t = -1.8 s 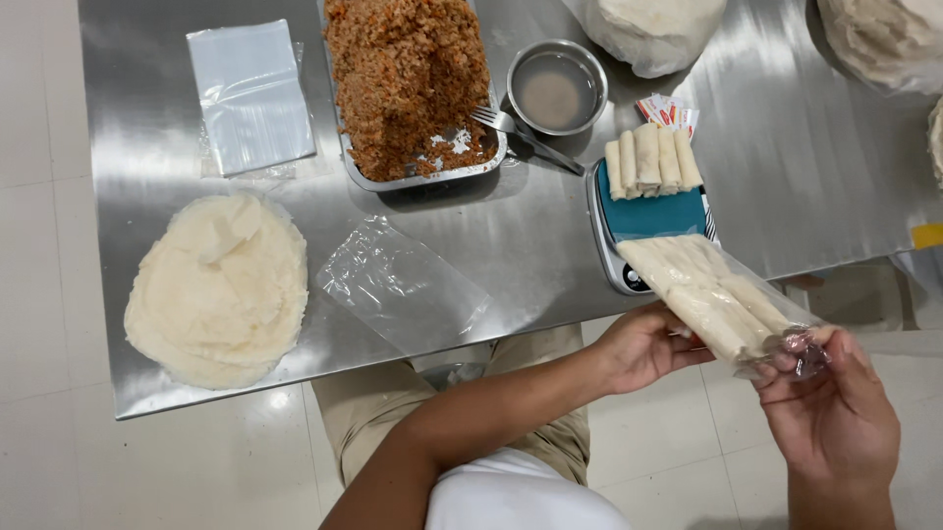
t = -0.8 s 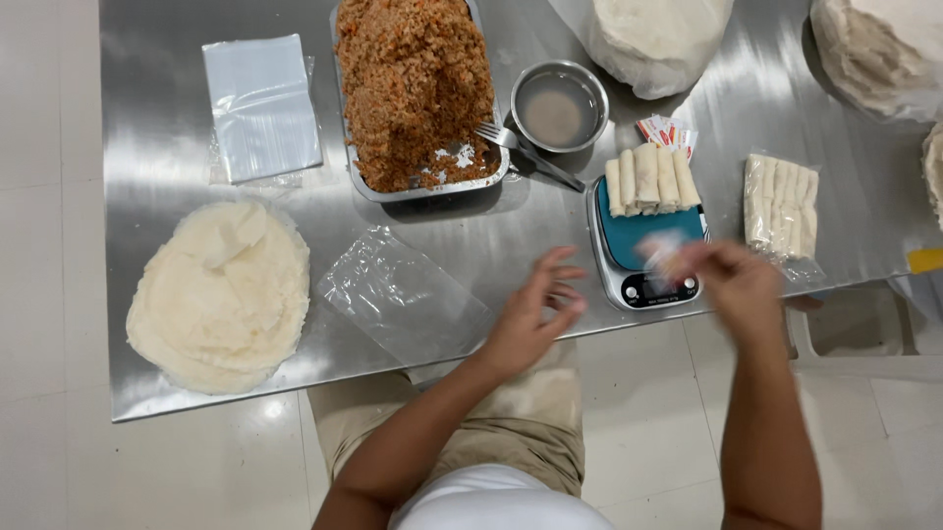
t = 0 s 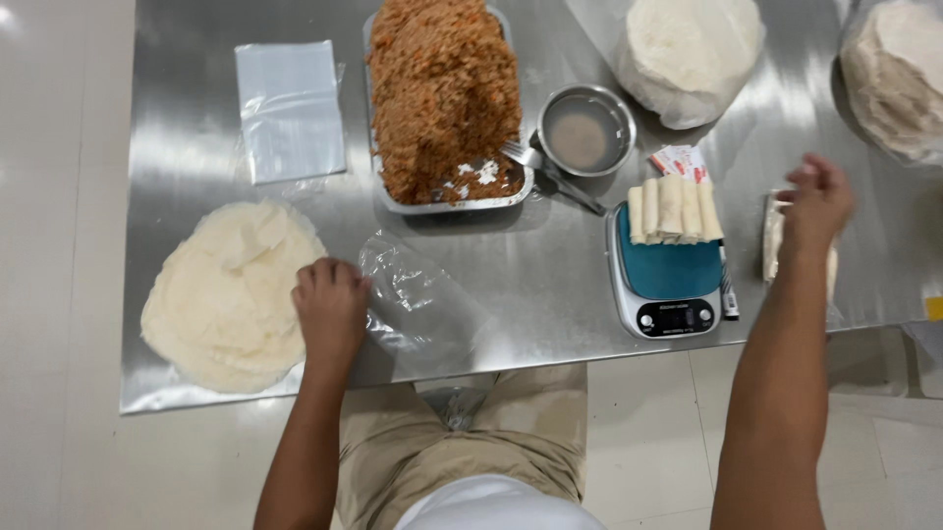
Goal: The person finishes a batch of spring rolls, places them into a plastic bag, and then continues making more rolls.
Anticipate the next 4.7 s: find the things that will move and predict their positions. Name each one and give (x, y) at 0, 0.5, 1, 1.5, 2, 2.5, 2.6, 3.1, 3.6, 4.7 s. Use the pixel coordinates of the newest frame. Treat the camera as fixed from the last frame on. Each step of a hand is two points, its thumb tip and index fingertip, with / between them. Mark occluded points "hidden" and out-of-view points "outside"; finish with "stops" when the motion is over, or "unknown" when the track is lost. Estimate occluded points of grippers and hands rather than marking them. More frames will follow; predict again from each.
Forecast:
clear plastic bag: (413, 299) (433, 334) (432, 346) (442, 325) (410, 315) (364, 297) stops
bunch of spring rolls: hidden hidden hidden hidden hidden (693, 199) (690, 206) (549, 302) (553, 303) (529, 324)
left hand: (369, 282)/(350, 270) (406, 309)/(394, 312) (439, 342)/(425, 367) (485, 415)/(471, 419) (359, 268)/(358, 232) (692, 198)/(682, 183) (672, 217)/(661, 193) (548, 296)/(553, 286) (534, 313)/(540, 306) (522, 345)/(531, 316)
right hand: (798, 174)/(793, 159) (458, 336)/(455, 319) (450, 380)/(455, 373) (433, 324)/(429, 274) (479, 359)/(456, 333) (694, 209)/(706, 187) (699, 234)/(723, 204) (548, 317)/(555, 305) (655, 233)/(661, 215) (558, 299)/(563, 284)

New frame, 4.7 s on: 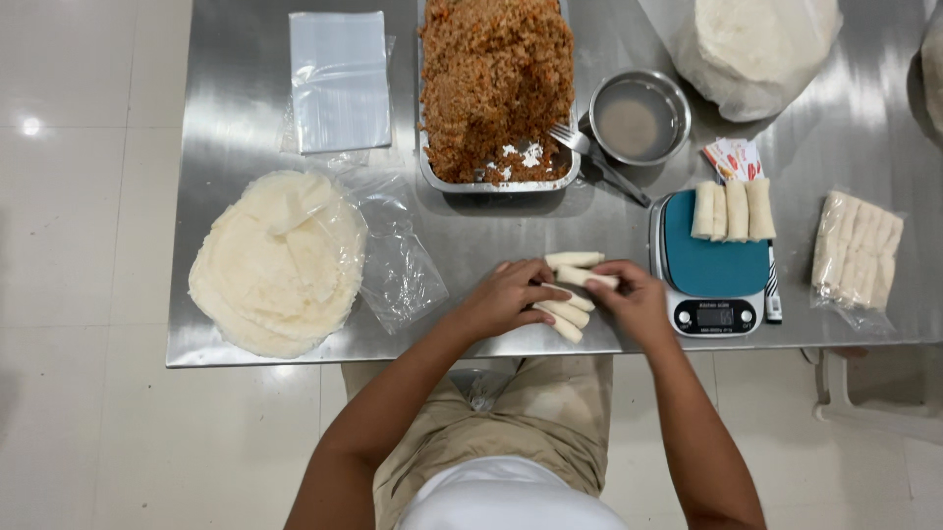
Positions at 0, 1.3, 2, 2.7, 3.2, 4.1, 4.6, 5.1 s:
clear plastic bag: (395, 258) (403, 324) (471, 294) (469, 282) (469, 282) (475, 287) (466, 293) (486, 294)
bunch of spring rolls: (563, 306) (430, 335) (459, 274) (462, 260) (462, 260) (462, 260) (462, 260) (481, 270)
small bunch of spring rolls: hidden hidden hidden (711, 194) (588, 295) (510, 345) (474, 317) (466, 308)
left hand: (554, 326)/(564, 299) (492, 340)/(487, 343) (425, 294)/(402, 277) (555, 270)/(570, 250) (560, 264)/(563, 253) (500, 361)/(495, 357) (487, 377)/(481, 378) (443, 278)/(446, 254)
right hand: (592, 284)/(598, 269) (479, 345)/(472, 326) (443, 302)/(463, 263) (678, 215)/(710, 197) (590, 310)/(574, 293) (518, 368)/(520, 348) (479, 333)/(481, 314) (470, 337)/(475, 314)

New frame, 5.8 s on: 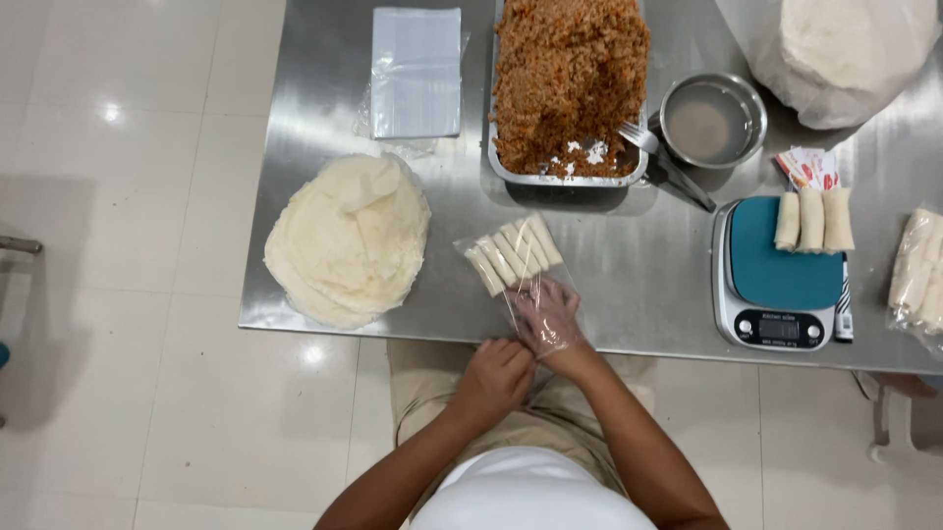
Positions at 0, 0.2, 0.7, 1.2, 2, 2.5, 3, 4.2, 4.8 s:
clear plastic bag: (523, 277) (521, 284) (498, 268) (498, 268) (498, 268) (498, 268) (498, 268) (531, 270) (521, 279)
bunch of spring rolls: hidden hidden (815, 219) (759, 273) (757, 267) (782, 275) (771, 286) (555, 277) (532, 302)
left hand: (533, 364)/(523, 368) (535, 361)/(523, 361) (619, 296)/(620, 230) (809, 203)/(867, 193) (768, 239)/(799, 225) (774, 294)/(788, 245) (774, 294)/(792, 244) (586, 326)/(583, 324) (519, 343)/(509, 348)
right hand: (514, 323)/(504, 300) (530, 336)/(514, 296) (855, 219)/(871, 213) (756, 283)/(773, 263) (759, 284)/(773, 258) (828, 229)/(854, 215) (770, 301)/(794, 259) (562, 317)/(572, 267) (546, 336)/(570, 315)

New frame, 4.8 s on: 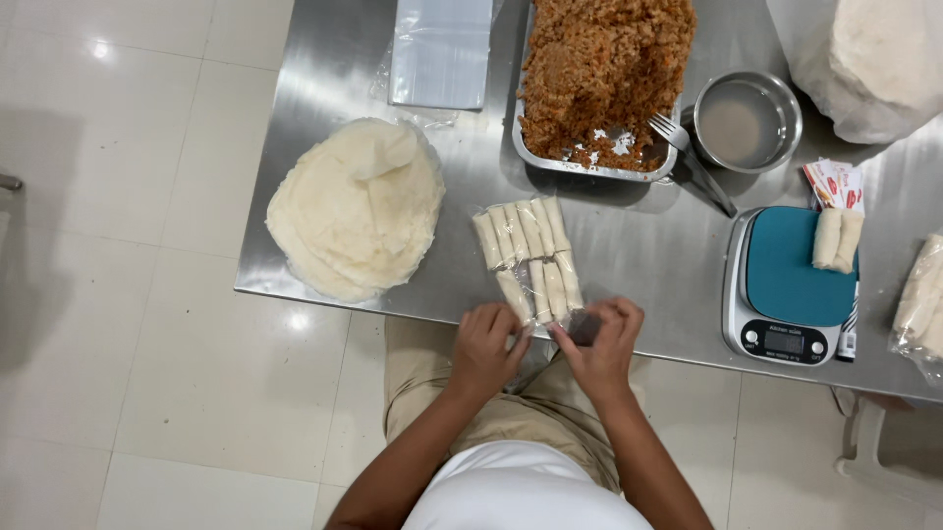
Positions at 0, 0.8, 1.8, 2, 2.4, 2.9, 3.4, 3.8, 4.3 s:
clear plastic bag: (530, 265) (531, 257) (524, 251) (525, 256) (525, 255) (525, 255) (520, 260) (512, 259) (507, 257)
pair of spring rolls: (837, 238) (837, 238) (837, 238) (837, 238) (836, 232) (807, 215) (542, 326) (506, 311) (492, 284)
left hand: (524, 331)/(514, 335) (512, 328)/(517, 320) (511, 321)/(513, 292) (506, 324)/(515, 286) (516, 311)/(510, 291) (517, 309)/(510, 289) (505, 332)/(505, 328) (515, 335)/(510, 330) (501, 339)/(496, 343)
right hand: (552, 325)/(579, 307) (531, 317)/(541, 313) (515, 320)/(532, 283) (590, 308)/(582, 282) (845, 223)/(865, 215) (801, 226)/(823, 197) (530, 331)/(540, 319) (514, 347)/(524, 314) (506, 317)/(521, 279)

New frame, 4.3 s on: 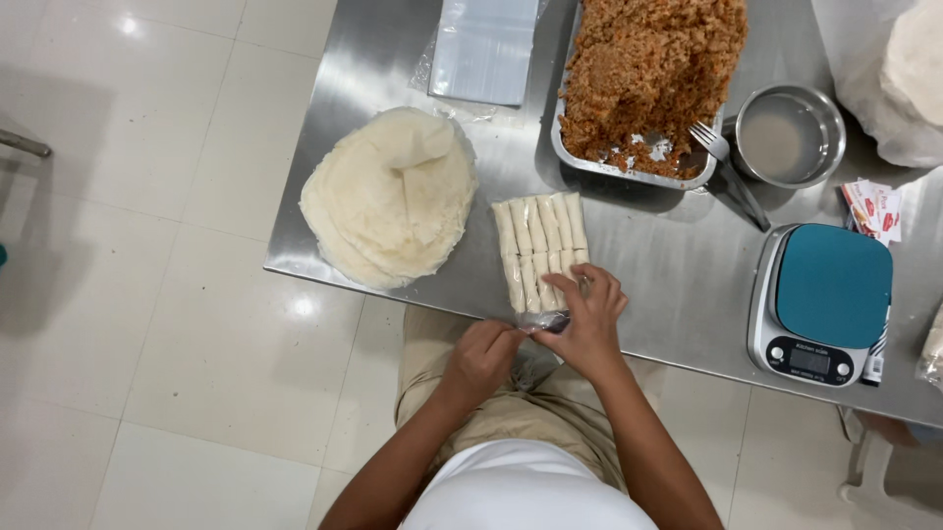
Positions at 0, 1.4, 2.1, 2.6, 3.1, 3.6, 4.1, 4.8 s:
clear plastic bag: (542, 256) outside outside stops
thin spring roll wrapper: hidden (418, 175) (563, 296) (574, 319) (602, 279) (579, 248) stops
metal fork: (729, 174) (729, 174) (729, 174) (729, 174) (729, 174) (713, 143) (687, 152) (615, 270)
left hand: (528, 338)/(523, 342) (457, 253)/(425, 212) (583, 352)/(581, 323) (565, 310)/(549, 282) (584, 228)/(588, 213) (589, 275)/(590, 265) (546, 311)/(559, 318) (574, 306)/(567, 309)
right hand: (532, 316)/(550, 279) outside (619, 296)/(630, 276) (602, 304)/(587, 305) (724, 221)/(749, 220) (724, 181)/(722, 181) (725, 180)/(697, 167) (641, 327)/(625, 309)

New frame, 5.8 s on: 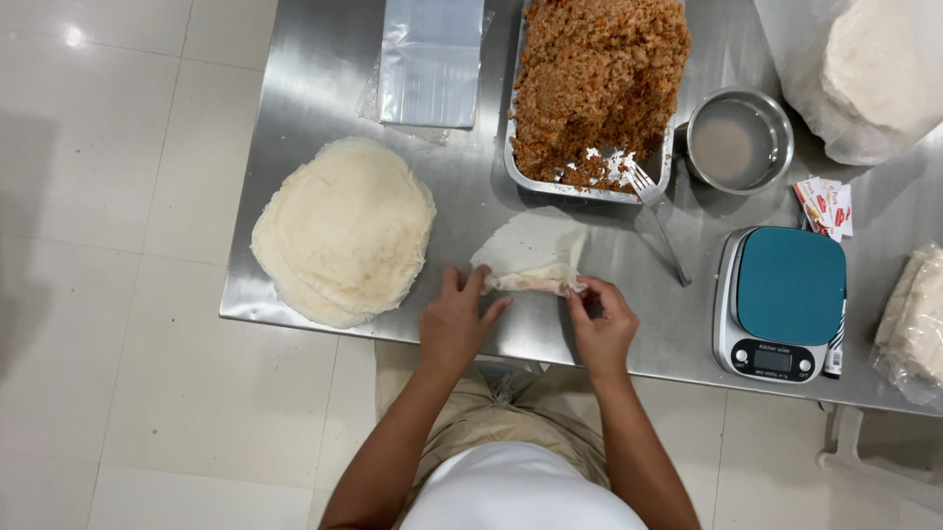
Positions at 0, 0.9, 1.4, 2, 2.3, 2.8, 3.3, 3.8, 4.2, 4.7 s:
thin spring roll wrapper: (530, 258) (541, 262) (546, 255) (545, 279) (541, 290) (541, 263) (853, 237) (848, 259) stops
metal fork: (659, 221) (659, 221) (659, 221) (659, 221) (659, 221) (659, 221) (659, 221) (733, 240) (673, 277) (640, 140)
stack of round wrappers: (343, 231) (343, 231) (343, 231) (343, 231) (343, 231) (343, 231) (347, 221) (492, 263) (490, 263) (511, 267)
left hand: (506, 293)/(486, 273) (529, 289)/(529, 283) (540, 261)/(545, 256) (529, 285)/(538, 273) (521, 299)/(525, 288) (549, 258)/(547, 219) (418, 242)/(409, 249) (613, 288)/(601, 244) (598, 265)/(601, 211) (469, 257)/(443, 214)
right hand: (569, 289)/(584, 276) (555, 293)/(550, 288) (592, 232)/(627, 221) (537, 293)/(551, 242) (545, 304)/(548, 299) (560, 253)/(564, 244) (843, 277)/(848, 245) (694, 264)/(694, 238) (651, 274)/(644, 255) (654, 153)/(639, 126)

